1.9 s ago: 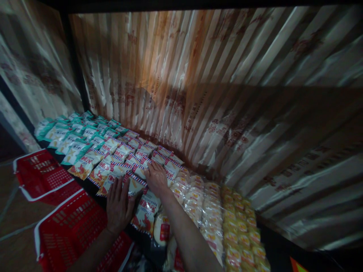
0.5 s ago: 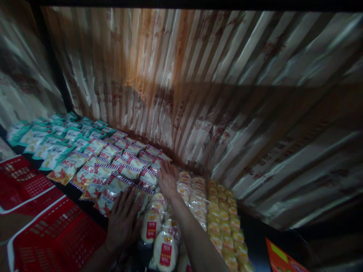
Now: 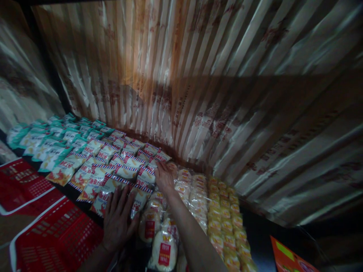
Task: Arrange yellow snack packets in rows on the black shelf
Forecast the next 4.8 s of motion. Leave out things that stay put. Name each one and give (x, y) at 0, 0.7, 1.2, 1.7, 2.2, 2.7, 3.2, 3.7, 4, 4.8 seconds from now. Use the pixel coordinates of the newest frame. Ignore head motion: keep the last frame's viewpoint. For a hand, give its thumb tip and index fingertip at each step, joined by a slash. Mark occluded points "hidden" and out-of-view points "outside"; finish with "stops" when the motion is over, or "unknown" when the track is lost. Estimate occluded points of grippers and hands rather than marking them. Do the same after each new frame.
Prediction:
left hand: (136, 211)/(135, 192) (128, 210)/(128, 193) (121, 197)/(115, 182) (118, 197)/(115, 183) (89, 190)/(88, 178) (97, 187)/(97, 174) (100, 189)/(100, 175) (104, 196)/(101, 182) (104, 196)/(101, 182) (118, 218)/(119, 202)
right hand: (157, 168)/(157, 162) (144, 178)/(144, 167) (131, 171)/(133, 163) (133, 171)/(134, 162) (113, 212)/(113, 194) (112, 221)/(116, 202) (109, 219)/(112, 200) (113, 220)/(118, 202) (115, 219)/(120, 201) (131, 226)/(136, 207)

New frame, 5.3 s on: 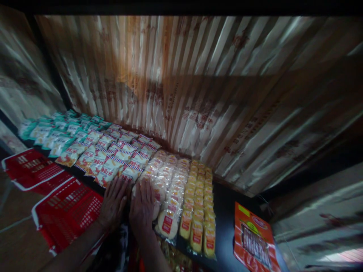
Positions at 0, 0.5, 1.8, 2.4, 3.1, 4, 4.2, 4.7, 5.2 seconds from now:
left hand: (124, 196)/(127, 183) (149, 214)/(153, 198) (154, 218)/(158, 203) (156, 220)/(160, 205) (167, 232)/(171, 217) (174, 231)/(177, 214) (174, 229)/(176, 212) (195, 237)/(198, 219) (199, 237)/(199, 220)
right hand: (135, 196)/(138, 182) (158, 201)/(157, 188) (161, 207)/(161, 194) (168, 207)/(168, 194) (171, 212)/(167, 199) (203, 237)/(212, 220) (199, 235)/(206, 219) unknown

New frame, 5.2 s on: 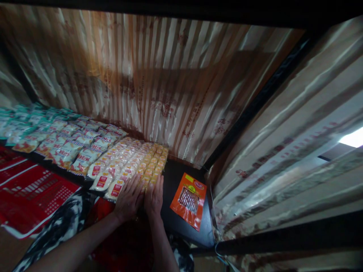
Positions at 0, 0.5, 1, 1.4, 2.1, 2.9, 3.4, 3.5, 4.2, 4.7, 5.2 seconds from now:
left hand: (142, 194)/(145, 182) (145, 195)/(148, 182) (130, 197)/(132, 181) (122, 197)/(122, 183) (112, 190)/(110, 177) (112, 184)/(109, 171) stops

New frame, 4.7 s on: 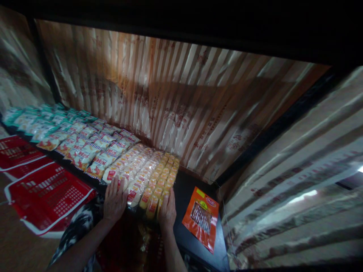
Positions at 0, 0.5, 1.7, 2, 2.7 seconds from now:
left hand: (126, 193)/(124, 179) (126, 192)/(125, 179) (126, 192)/(125, 179) (125, 192)/(124, 179) (143, 206)/(147, 192)
right hand: (167, 198)/(170, 190) (168, 198)/(170, 189) (167, 198)/(170, 189) (168, 197)/(172, 189) (156, 204)/(166, 193)

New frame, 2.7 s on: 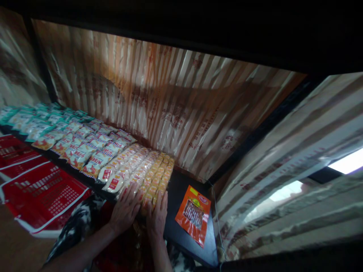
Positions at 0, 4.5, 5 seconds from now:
left hand: (137, 204)/(142, 190) (136, 260)/(140, 254) (132, 257)/(133, 238)
right hand: (150, 202)/(160, 191) (139, 253)/(141, 238) (140, 252)/(138, 238)

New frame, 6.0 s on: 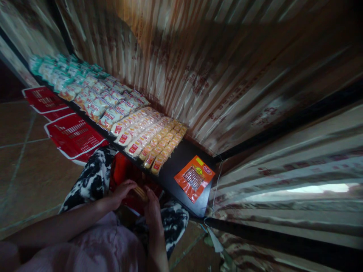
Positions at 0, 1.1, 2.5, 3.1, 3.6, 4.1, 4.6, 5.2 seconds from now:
small yellow snack packet: (140, 193) (140, 194) (150, 187) (155, 187) (156, 186) (157, 186) stops
left hand: (136, 185)/(137, 185) (132, 194)/(136, 185) (143, 186)/(144, 194) (148, 187)/(151, 196) (149, 187)/(152, 196) (149, 188)/(154, 195) (154, 187)/(153, 189) (154, 191)/(151, 189)
right hand: (145, 193)/(144, 186) (145, 193)/(145, 184) (159, 189)/(156, 185) (161, 191)/(158, 189) (159, 192)/(158, 186) (161, 191)/(159, 186) (161, 191)/(161, 184) (159, 191)/(159, 183)

